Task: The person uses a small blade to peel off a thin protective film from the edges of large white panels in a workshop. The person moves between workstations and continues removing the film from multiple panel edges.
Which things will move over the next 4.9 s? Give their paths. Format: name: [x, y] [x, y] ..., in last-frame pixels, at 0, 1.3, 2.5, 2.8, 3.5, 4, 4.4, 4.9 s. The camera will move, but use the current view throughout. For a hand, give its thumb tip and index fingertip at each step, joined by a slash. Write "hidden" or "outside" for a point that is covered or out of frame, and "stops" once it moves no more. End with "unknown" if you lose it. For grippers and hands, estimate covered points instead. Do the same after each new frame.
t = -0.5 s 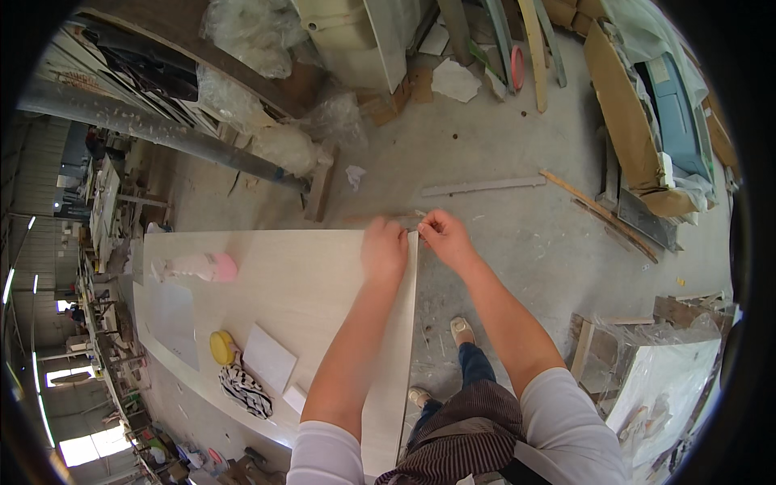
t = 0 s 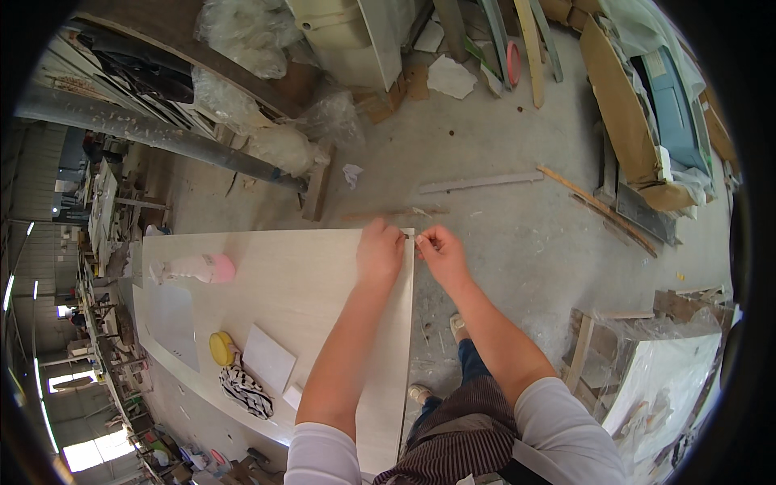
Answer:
small dark metal blade: [410, 236] [411, 284] [404, 348] [405, 363] [401, 396] [399, 421] [399, 442] [399, 459]
thin strip of protective film: hidden [409, 272] [400, 315] [400, 324] [401, 341] [402, 358] [404, 368] [406, 377]
left hand: [399, 238]/[395, 239] [396, 286]/[394, 287] [391, 350]/[393, 350] [391, 364]/[392, 366] [389, 397]/[387, 399] [393, 423]/[386, 425] [387, 447]/[388, 446] [387, 461]/[388, 459]
right hand: [417, 239]/[420, 242] [417, 284]/[420, 286] [413, 349]/[415, 350] [412, 363]/[415, 364] [409, 397]/[412, 397] [408, 421]/[412, 422] [406, 444]/[409, 443] [406, 459]/[409, 458]

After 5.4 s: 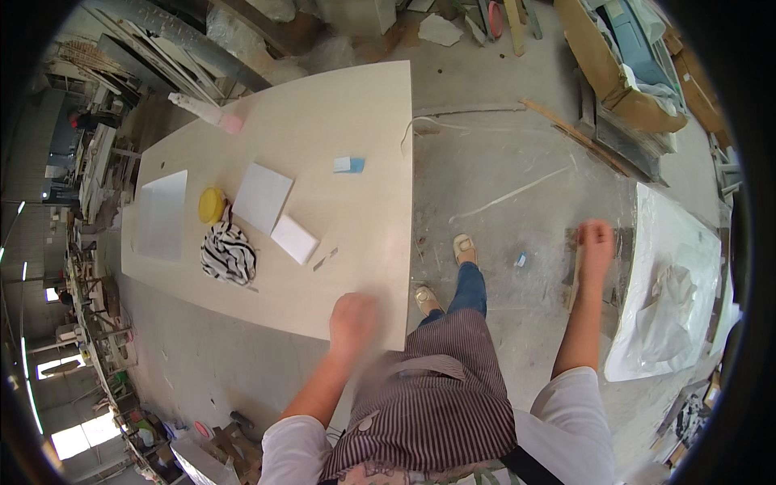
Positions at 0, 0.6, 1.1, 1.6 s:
small dark metal blade: hidden hidden [441, 120] [404, 96]
thin strip of protective film: [509, 193] [422, 131] hidden hidden
left hand: [371, 306]/[372, 301] [432, 201]/[407, 159] [416, 120]/[407, 111] [393, 88]/[387, 94]
right hand: [589, 223]/[586, 224] [539, 317]/[543, 320] [458, 122]/[457, 123] [413, 101]/[411, 103]

